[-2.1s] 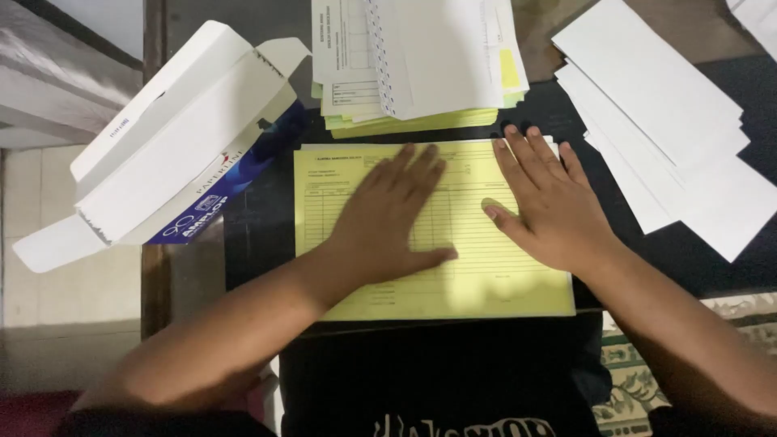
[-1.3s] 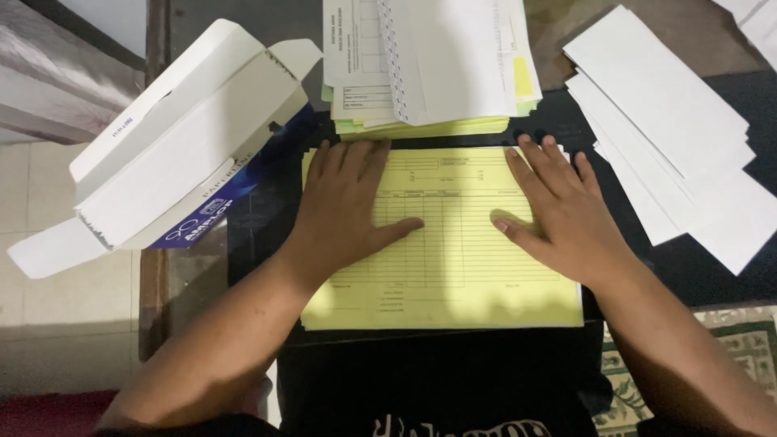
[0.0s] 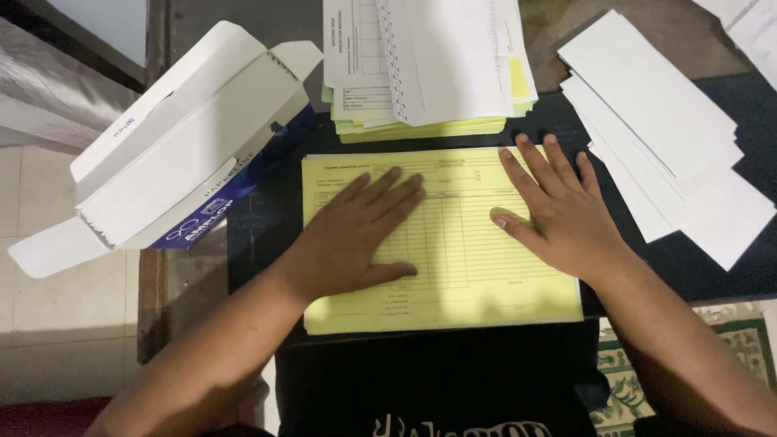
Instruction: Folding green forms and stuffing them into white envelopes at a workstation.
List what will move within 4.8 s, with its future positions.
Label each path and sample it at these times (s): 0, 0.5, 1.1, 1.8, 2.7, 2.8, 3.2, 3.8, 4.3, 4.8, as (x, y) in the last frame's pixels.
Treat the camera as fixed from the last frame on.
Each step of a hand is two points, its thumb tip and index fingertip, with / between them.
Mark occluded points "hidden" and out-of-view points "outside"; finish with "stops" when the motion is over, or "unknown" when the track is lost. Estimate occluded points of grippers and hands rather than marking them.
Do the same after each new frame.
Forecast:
left hand: (418, 272)/(424, 192) (390, 285)/(378, 174) (391, 288)/(374, 172) (392, 289)/(376, 171) (390, 292)/(377, 170) (388, 292)/(374, 170) (433, 315)/(438, 205) (497, 277)/(499, 174) (439, 260)/(428, 161) (410, 265)/(395, 164)
right hand: (500, 219)/(505, 151) (497, 221)/(504, 152) (383, 272)/(363, 233) (403, 339)/(381, 314) (483, 253)/(492, 185) (494, 252)/(502, 185) (498, 250)/(507, 186) (499, 253)/(512, 188) stops

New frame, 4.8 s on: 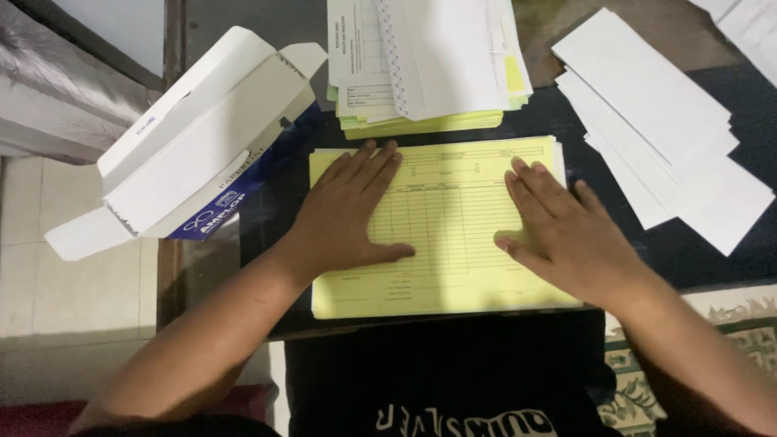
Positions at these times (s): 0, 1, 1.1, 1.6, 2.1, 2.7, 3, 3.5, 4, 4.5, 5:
left hand: (414, 251)/(399, 154) (415, 265)/(391, 156) (413, 265)/(385, 153) (518, 292)/(487, 157) (459, 283)/(438, 157) (436, 283)/(414, 158) (436, 287)/(414, 166) (427, 289)/(409, 166) (379, 294)/(358, 168) (332, 309)/(322, 167) (322, 312)/(319, 168)
right hand: (499, 242)/(508, 174) (466, 257)/(481, 155) (474, 259)/(489, 154) (479, 254)/(491, 153) (475, 256)/(493, 151) (438, 266)/(447, 148) (411, 268)/(417, 172) (454, 280)/(456, 172) (503, 281)/(513, 166) (550, 286)/(539, 160) (558, 293)/(537, 163)

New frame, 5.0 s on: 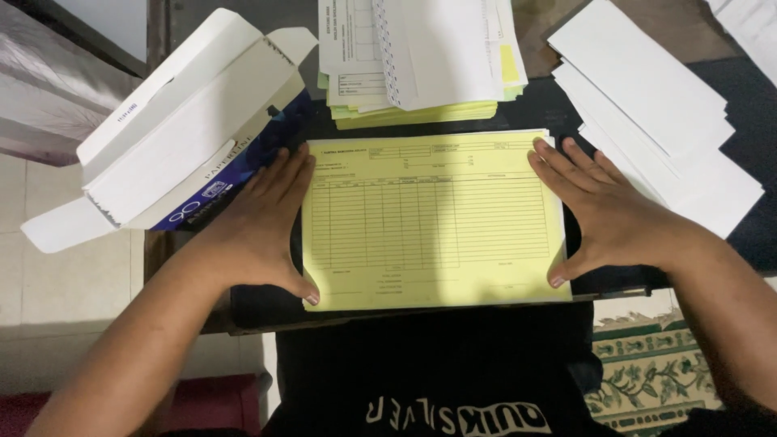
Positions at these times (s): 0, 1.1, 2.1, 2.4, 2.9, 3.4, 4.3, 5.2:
white envelope: (437, 49) (437, 49) (437, 49) (437, 49) (437, 49) (437, 49) (416, 117) (411, 271)
left hand: (313, 303)/(310, 157) (408, 286)/(401, 151) (412, 257)/(389, 134) (442, 255)/(438, 152) (441, 267)/(434, 156) (436, 266)/(425, 142) (369, 123)/(392, 113) (415, 264)/(438, 242)
right hand: (550, 285)/(532, 153) (552, 284)/(534, 151) (499, 252)/(498, 137) (448, 241)/(434, 158) (445, 244)/(434, 165) (471, 179)/(469, 135) (488, 180)/(481, 175) (493, 229)/(495, 196)

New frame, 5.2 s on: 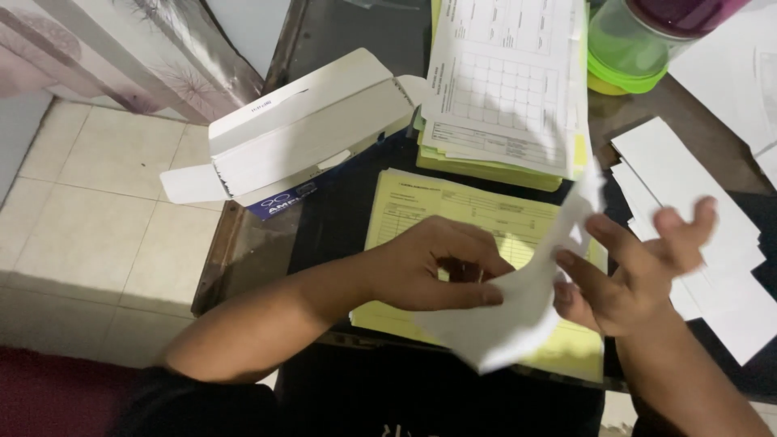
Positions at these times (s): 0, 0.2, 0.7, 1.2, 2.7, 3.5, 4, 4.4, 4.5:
white envelope: (522, 297) (479, 358) (495, 253) (607, 137) (300, 114) (298, 128) (297, 138) (299, 150) (294, 149)
left hand: (497, 298)/(517, 285) (488, 310)/(507, 307) (434, 182)/(436, 176) (332, 126)/(333, 130) (392, 211)/(355, 154) (392, 215)/(351, 148) (383, 214)/(347, 147) (384, 213)/(352, 147) (388, 214)/(357, 149)
right hand: (559, 287)/(563, 259) (562, 297)/(533, 245) (579, 250)/(572, 246) (606, 191)/(624, 136) (365, 76)/(363, 76) (348, 101)/(341, 89) (352, 111)/(346, 111) (357, 120)/(342, 125) (351, 133)/(336, 134)

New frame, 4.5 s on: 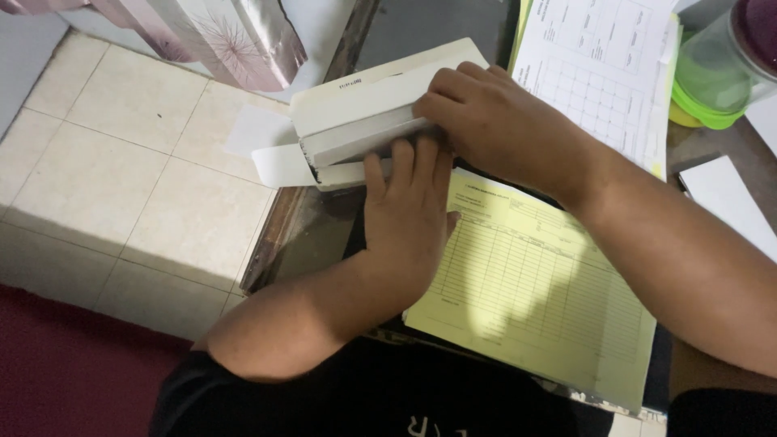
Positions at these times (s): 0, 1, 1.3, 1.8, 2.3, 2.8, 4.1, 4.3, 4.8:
white envelope: (379, 134) (390, 128) (395, 125) (397, 127) (396, 127) (394, 123) hidden hidden hidden
left hand: (450, 213)/(439, 143) (455, 196)/(434, 145) (455, 200)/(432, 150) (453, 198)/(432, 151) (451, 201)/(432, 152) (456, 199)/(433, 136) (465, 198)/(438, 109) (476, 193)/(448, 94) (470, 196)/(452, 120)
right hand: (444, 127)/(429, 125) (471, 108)/(468, 99) (486, 112)/(494, 92) (490, 103)/(491, 94) (493, 104)/(487, 91) (497, 108)/(491, 98) (484, 162)/(461, 103) (492, 161)/(470, 82) (487, 144)/(492, 110)

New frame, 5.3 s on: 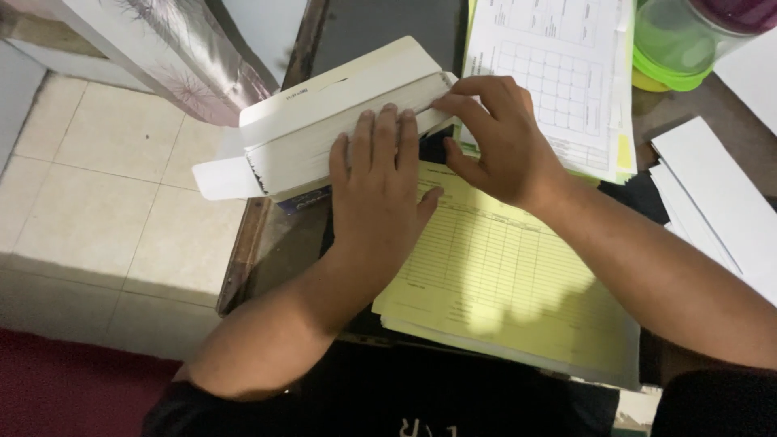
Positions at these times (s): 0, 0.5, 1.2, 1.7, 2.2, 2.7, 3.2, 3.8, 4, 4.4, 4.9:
yellow-green printed form: (512, 263) (512, 263) (512, 263) (512, 263) (512, 263) (533, 259) (552, 284) (529, 276) (528, 275) (519, 271) (519, 271)
left hand: (436, 188)/(408, 114) (435, 191)/(414, 117) (440, 188)/(406, 122) (438, 188)/(418, 112) (438, 187)/(415, 112) (462, 182)/(418, 105) (509, 290)/(529, 225) (481, 298)/(508, 227) (501, 315)/(529, 224) (467, 316)/(493, 198) (453, 329)/(487, 195)
right hand: (449, 137)/(439, 106) (456, 128)/(435, 108) (454, 132)/(443, 115) (451, 135)/(444, 107) (484, 130)/(474, 113) (504, 245)/(491, 223) (524, 319)/(499, 286) (564, 314)/(561, 262) (556, 311)/(566, 247) (547, 306)/(566, 240) (588, 305)/(607, 242)

